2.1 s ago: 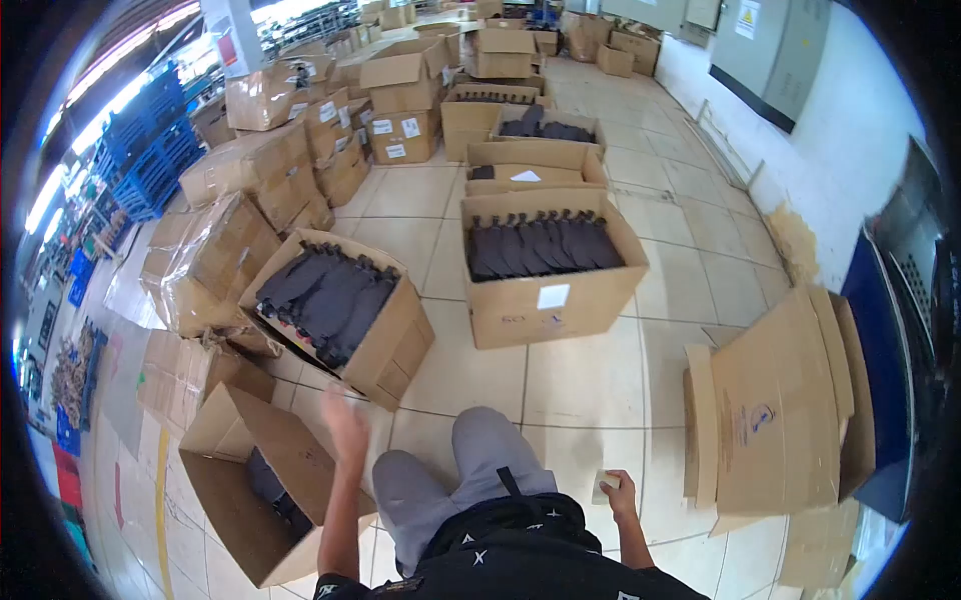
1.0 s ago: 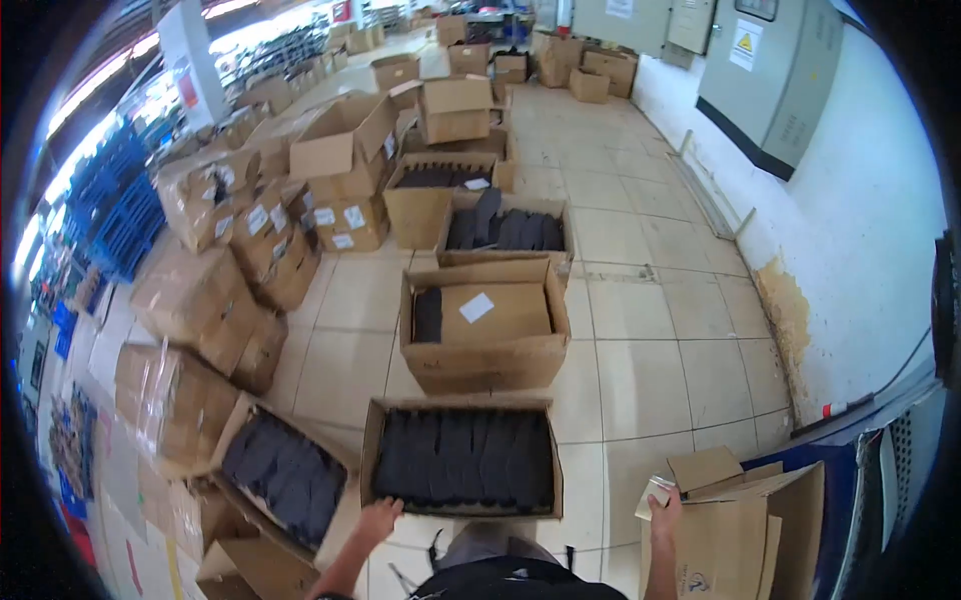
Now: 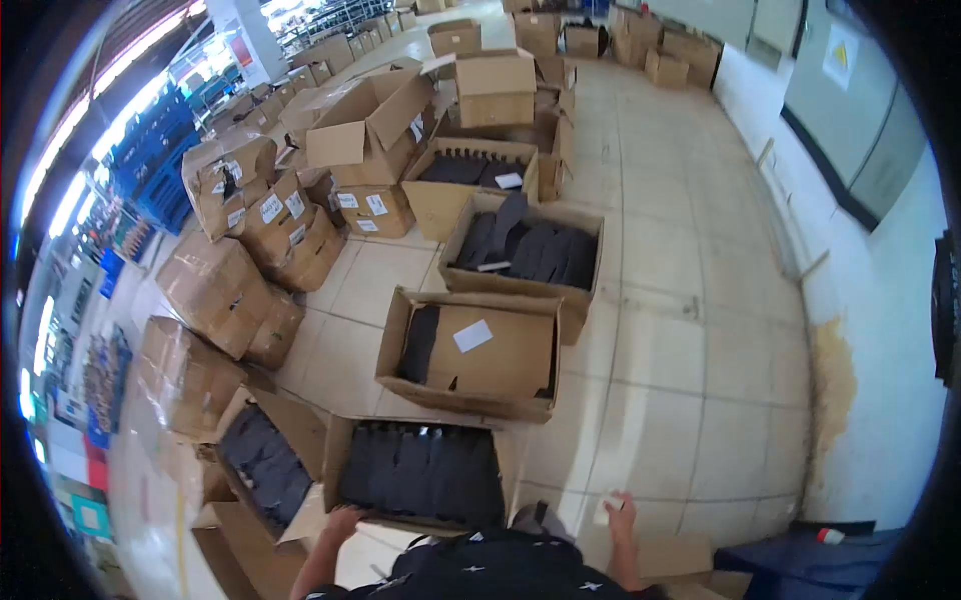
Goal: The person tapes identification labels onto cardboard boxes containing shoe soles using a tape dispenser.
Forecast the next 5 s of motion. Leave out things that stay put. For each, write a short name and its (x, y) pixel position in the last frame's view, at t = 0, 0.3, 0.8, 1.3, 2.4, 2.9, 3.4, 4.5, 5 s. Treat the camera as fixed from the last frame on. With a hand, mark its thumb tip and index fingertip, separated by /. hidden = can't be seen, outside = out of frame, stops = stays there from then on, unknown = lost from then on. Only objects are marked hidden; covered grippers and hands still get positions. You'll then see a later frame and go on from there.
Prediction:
roll of clear packing tape: (608, 510) (601, 499) (579, 474) (575, 505) (588, 502) (559, 474) (512, 427) (536, 480) (460, 456)
white paper label: (471, 336) (471, 336) (471, 336) (471, 336) (478, 329) (443, 341) (393, 462) (367, 498) (349, 464)
open cardboard box of neatly packed black soles: (420, 472) (420, 472) (420, 472) (420, 472) (420, 472) (420, 472) (420, 472) (420, 472) (389, 436)
left hand: (355, 522)/(372, 512) (354, 508)/(363, 505) (344, 486)/(352, 485) (347, 485)/(358, 483) (471, 344)/(461, 318) (446, 347)/(454, 335) (387, 464)/(404, 452) (361, 498)/(370, 493) (346, 465)/(353, 462)
right hand: (603, 506)/(612, 495) (595, 500)/(602, 486) (572, 481)/(579, 468) (576, 491)/(588, 481) (582, 500)/(591, 491) (582, 506)/(588, 501) (512, 417)/(520, 423) (524, 468)/(531, 468) (472, 473)/(482, 470)

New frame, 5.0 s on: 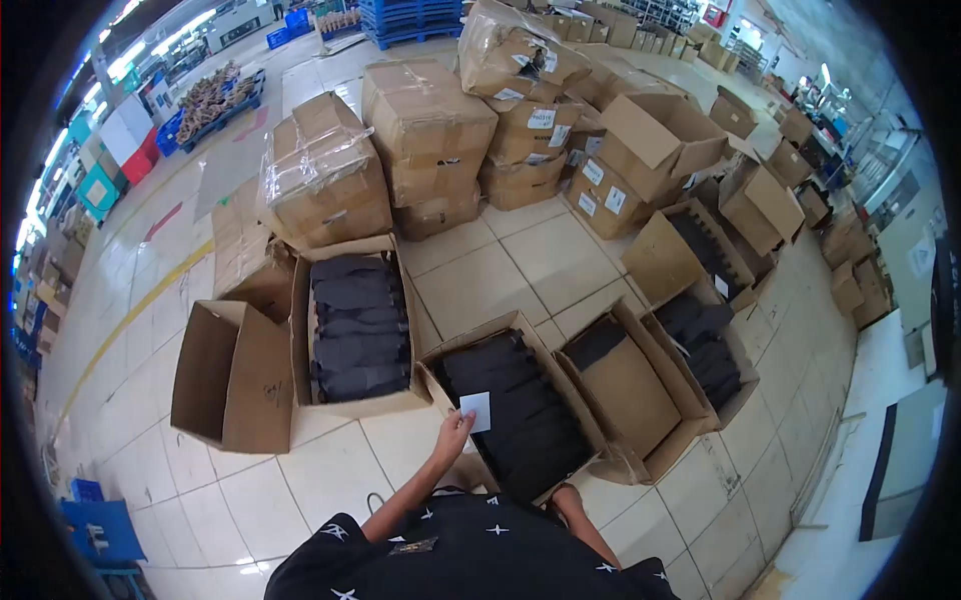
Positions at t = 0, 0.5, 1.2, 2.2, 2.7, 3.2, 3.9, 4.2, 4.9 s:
roll of clear packing tape: (550, 467) (508, 408) (567, 382) (600, 401) (592, 413) (598, 382) (607, 395) (610, 393) (614, 383)
white paper label: (475, 412) (386, 325) (435, 289) (415, 258) (511, 211) (564, 195) (249, 307) (299, 292) (420, 263)
open cardboard box of neatly packed black soles: (514, 408) (469, 305) (460, 256) (467, 262) (541, 225) (593, 212) (602, 218) stops
open cardboard box of loosely piled dark grey soles: (357, 330) (357, 330) (357, 330) (357, 330) (357, 330) (357, 330) (357, 330) (357, 333) (422, 294)
left hand: (472, 412)/(474, 411) (382, 321)/(395, 327) (431, 289)/(433, 288) (412, 253)/(420, 253) (508, 207)/(513, 209) (559, 191)/(564, 193) (250, 307)/(255, 307) (290, 356)/(300, 357) (371, 309)/(378, 309)
right hand: (547, 487)/(550, 488) (493, 399)/(503, 391) (581, 363)/(575, 369) (633, 392)/(620, 391) (617, 406)/(611, 404) (622, 394)/(612, 390) (635, 394)/(621, 391) (638, 393)/(623, 387) (642, 382)/(631, 378)

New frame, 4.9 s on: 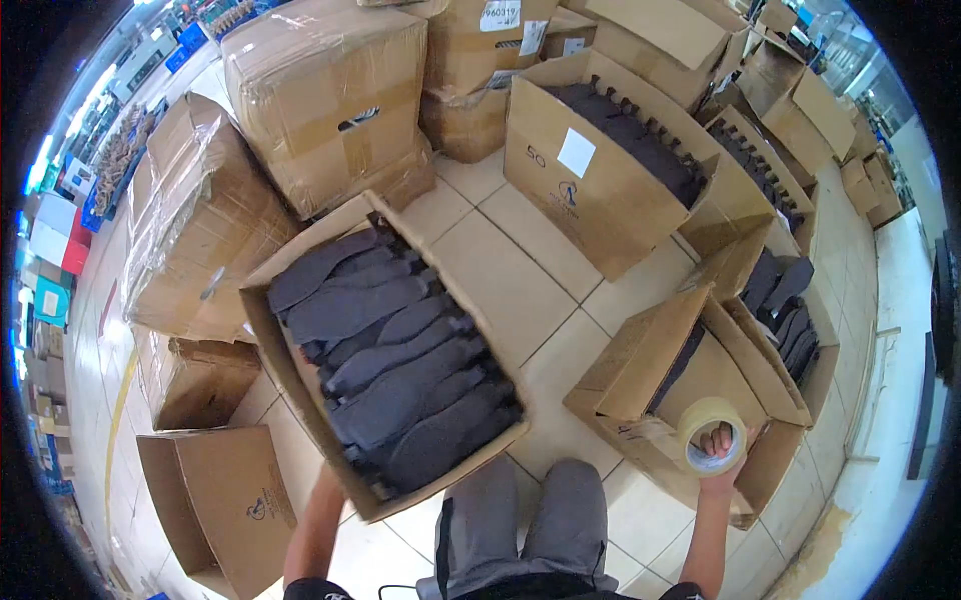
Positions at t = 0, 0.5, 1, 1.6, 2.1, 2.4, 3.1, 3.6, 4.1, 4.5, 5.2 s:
roll of clear packing tape: (712, 436) (708, 435) (628, 558) outside outside outside outside outside outside outside outside
white paper label: (359, 317) (475, 242) (466, 465) (552, 599) outside outside outside outside outside outside outside
open cardboard box of loosely piled dark grey soles: (383, 357) (538, 197) (528, 224) stops
left hand: (318, 404)/(330, 392) (467, 252)/(476, 248) (460, 469)/(474, 449) outside/(553, 598) outside outside outside outside outside outside outside
right hand: (750, 428)/(738, 431) (751, 426)/(737, 430) (672, 553)/(662, 553) outside outside outside outside outside outside outside outside

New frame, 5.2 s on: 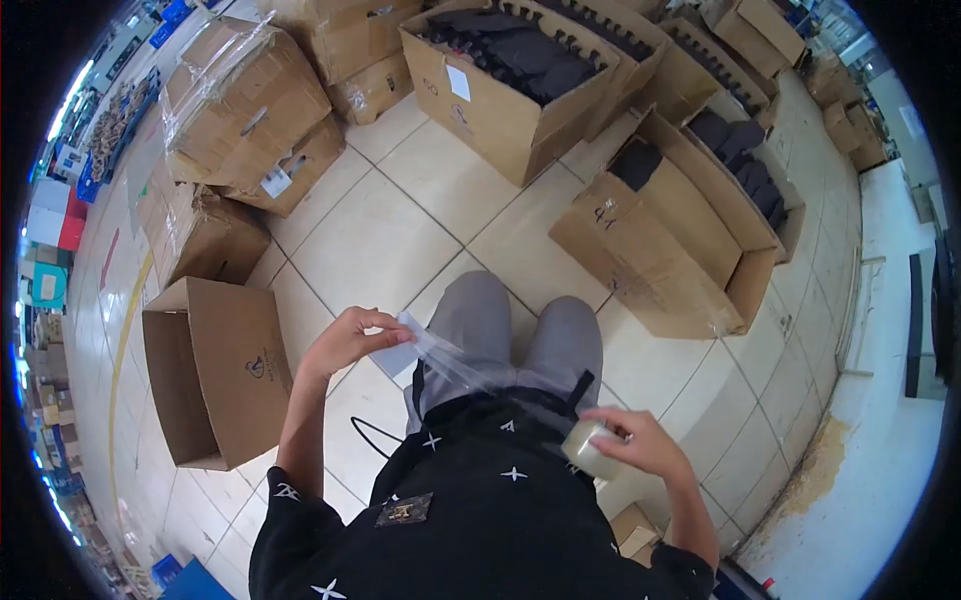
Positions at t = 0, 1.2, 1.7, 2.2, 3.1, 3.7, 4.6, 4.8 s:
roll of clear packing tape: (595, 447) (573, 415) (575, 459) (563, 452) (590, 454) (611, 447) (658, 483) (671, 500)
white paper label: (398, 346) (367, 318) (373, 320) (359, 343) (414, 365) (467, 369) (541, 373) (541, 396)
left hand: (403, 339)/(410, 337) (382, 298)/(385, 303) (383, 301)/(389, 309) (372, 318)/(377, 327) (422, 360)/(435, 347) (417, 302)/(427, 284) (545, 349)/(550, 367) (533, 370)/(545, 384)
right hand: (598, 442)/(590, 418) (606, 429)/(595, 420) (605, 461)/(590, 453) (573, 458)/(559, 420) (572, 450)/(543, 412) (587, 440)/(548, 404) (658, 488)/(616, 443) (683, 491)/(633, 436)

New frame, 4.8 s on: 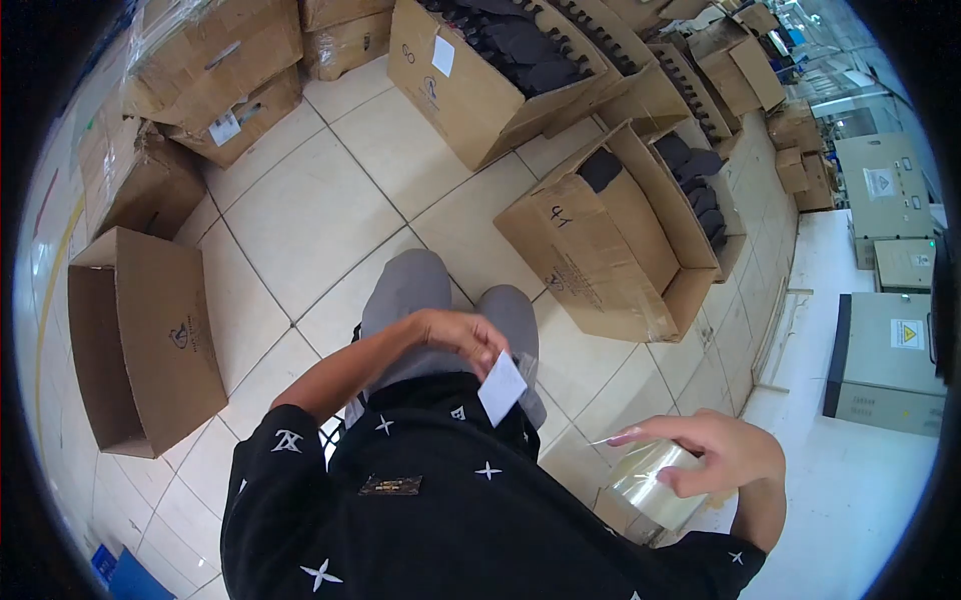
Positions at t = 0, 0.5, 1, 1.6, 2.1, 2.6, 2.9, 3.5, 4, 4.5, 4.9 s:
roll of clear packing tape: (655, 486) (659, 504) (661, 497) (661, 478) (665, 473) (669, 474) (668, 480) (583, 433) (579, 424) stops
white paper label: (502, 387) (523, 379) (520, 362) (488, 344) (477, 359) (507, 406) (522, 418) (545, 381) (551, 371) (555, 363) (546, 354)
left hand: (497, 361)/(504, 374) (509, 376)/(527, 368) (503, 372)/(518, 358) (454, 330)/(517, 319) (440, 299)/(520, 338) (506, 396)/(547, 385) (529, 411)/(556, 412) (568, 390)/(554, 362) (553, 410)/(567, 346) (557, 397)/(572, 342) (548, 393)/(558, 363)
right hand: (663, 478)/(619, 431) (668, 502)/(633, 458) (664, 493)/(633, 443) (663, 467)/(630, 429) (668, 457)/(639, 425) (677, 469)/(654, 432) (680, 470)/(660, 434) (581, 396)/(567, 396) (567, 389)/(556, 385) (574, 389)/(565, 385) (571, 384)/(563, 381)

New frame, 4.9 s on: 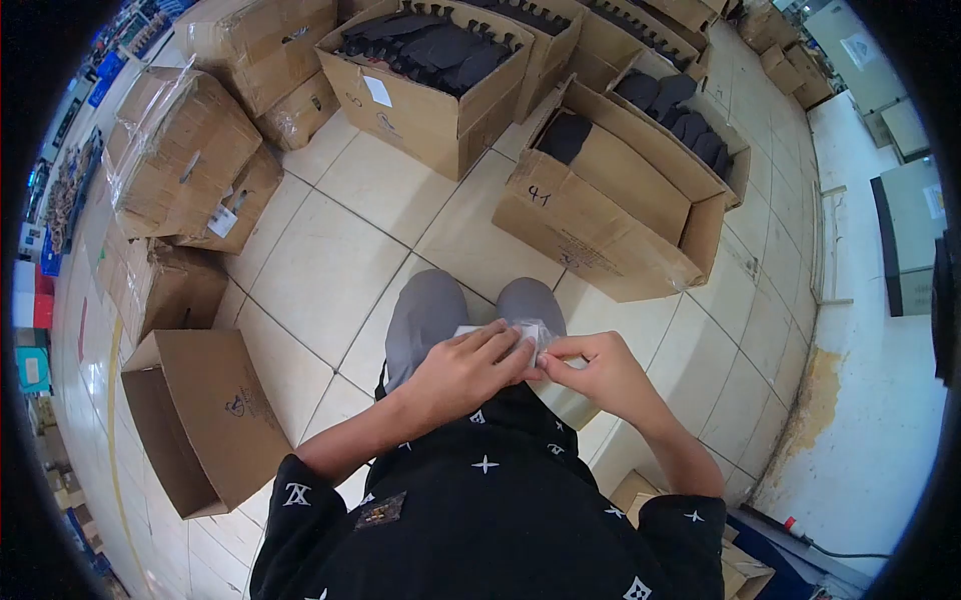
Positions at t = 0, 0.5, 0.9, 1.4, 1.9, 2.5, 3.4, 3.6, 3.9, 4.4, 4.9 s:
roll of clear packing tape: (572, 399) (570, 399) (564, 396) (562, 389) (566, 394) (579, 403) (574, 403) (569, 405) (567, 400) (562, 385) (548, 415)
white paper label: (514, 339) (526, 339) (525, 335) (524, 343) (513, 347) (520, 351) (521, 350) (514, 337) (425, 309) (436, 310) (407, 278)
left hand: (528, 378)/(529, 344) (527, 370)/(526, 353) (522, 363)/(518, 349) (513, 339)/(508, 329) (500, 320)/(492, 315) (498, 315)/(493, 316) (516, 316)/(519, 319) (481, 295)/(482, 299) (424, 269)/(427, 274) (436, 272)/(438, 276) (399, 250)/(395, 259)
right hand: (546, 364)/(544, 361) (548, 363)/(547, 360) (545, 358)/(545, 353) (546, 357)/(546, 352) (553, 366)/(553, 360) (559, 371)/(555, 368) (553, 370)/(551, 370) (551, 374)/(548, 375) (558, 367)/(550, 369) (533, 388)/(531, 375) (519, 426)/(517, 410)

